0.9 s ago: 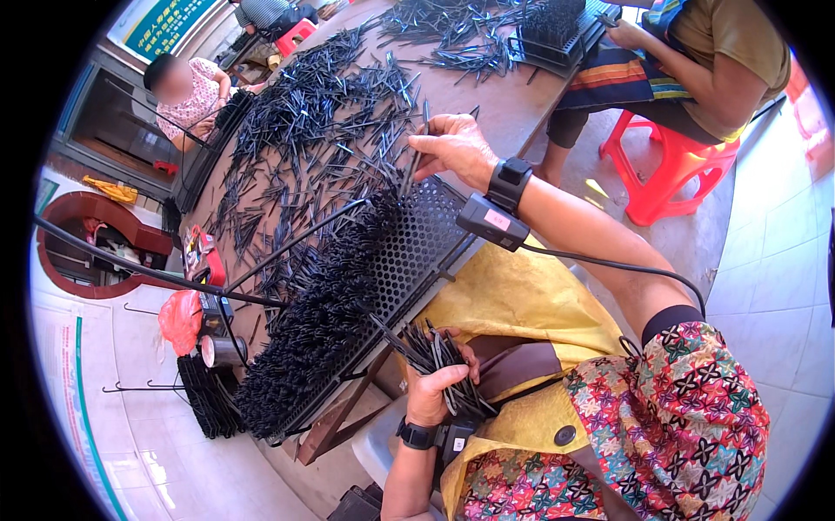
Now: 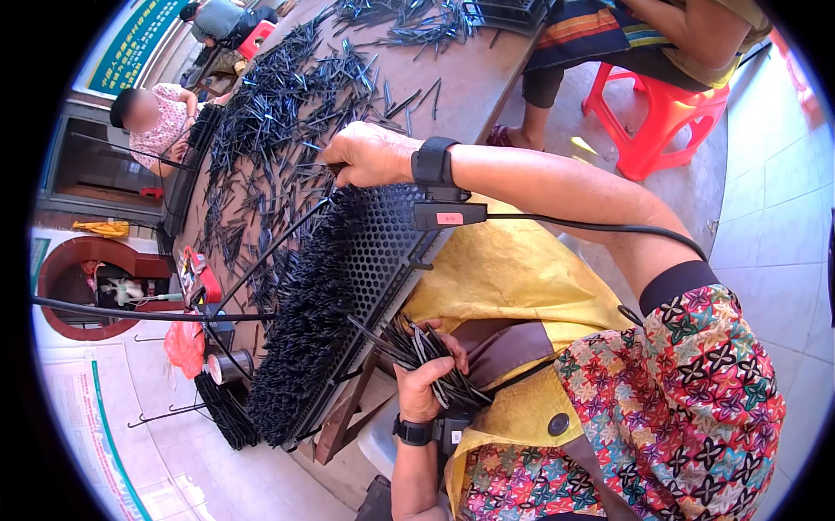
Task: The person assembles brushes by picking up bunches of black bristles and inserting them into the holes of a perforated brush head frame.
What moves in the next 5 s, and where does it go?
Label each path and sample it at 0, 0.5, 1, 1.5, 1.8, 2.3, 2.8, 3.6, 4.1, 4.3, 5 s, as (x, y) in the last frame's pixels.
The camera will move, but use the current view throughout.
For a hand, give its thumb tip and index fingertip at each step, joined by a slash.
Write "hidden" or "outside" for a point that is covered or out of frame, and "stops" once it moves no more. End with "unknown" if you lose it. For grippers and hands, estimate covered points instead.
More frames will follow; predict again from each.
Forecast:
bundle of black bristles: (428, 358) (429, 360) (427, 358) (429, 355) (431, 358) (433, 354) (432, 356) (441, 349) (439, 335) (431, 334) (426, 338)
black bristle stick: hidden hidden hidden hidden hidden (395, 221) (337, 169) hidden hidden hidden hidden
black bristle stick: hidden hidden hidden hidden hidden hidden hidden hidden (416, 299) (400, 260) hidden
left hand: (450, 362)/(433, 321) (453, 362)/(438, 322) (456, 361)/(445, 319) (459, 363)/(451, 319) (462, 367)/(457, 328) (463, 361)/(450, 312) (463, 363)/(450, 316) (470, 354)/(457, 312) (465, 345)/(445, 296) (454, 337)/(429, 287) (450, 341)/(423, 289)
right hand: (341, 182)/(338, 170) (347, 177)/(343, 171) (340, 167)/(344, 160) (398, 299)/(396, 281) (414, 324)/(415, 321) (397, 181)/(395, 184) (349, 170)/(346, 166) (399, 326)/(395, 308) (398, 276)/(404, 274) (382, 231)/(393, 232) (420, 268)/(382, 244)

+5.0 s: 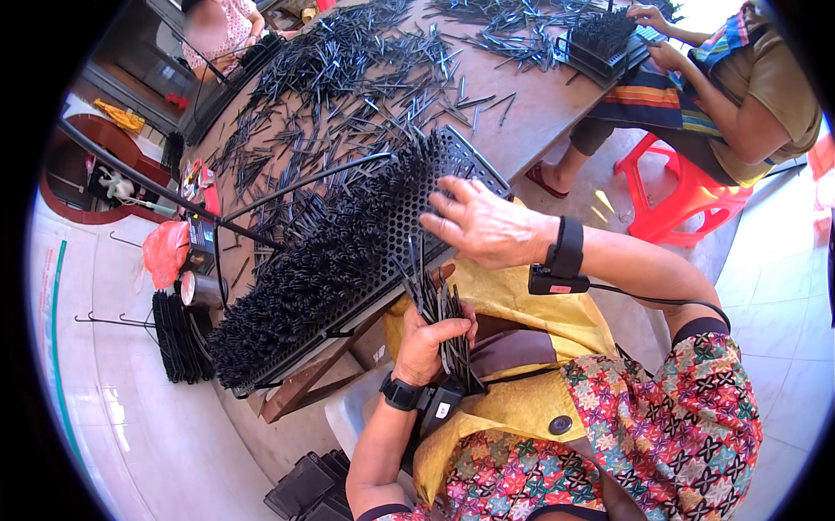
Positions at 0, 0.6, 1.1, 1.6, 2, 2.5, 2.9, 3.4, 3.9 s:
black bristle stick: hidden (458, 168) (448, 142) (443, 138) (422, 148) hidden hidden hidden hidden
left hand: (467, 324)/(449, 270) (463, 328)/(445, 274) (464, 328)/(448, 274) (468, 327)/(452, 273) (468, 326)/(452, 271) (468, 325)/(452, 272) (471, 325)/(455, 272) (474, 327)/(459, 277) (478, 330)/(475, 310)
right hand: (458, 248)/(432, 212) (469, 160)/(471, 148) (448, 128)/(459, 124) (437, 125)/(449, 125) (419, 142)/(431, 139) (416, 149)/(415, 144) (423, 141)/(424, 135) (427, 249)/(416, 225) (459, 273)/(431, 255)

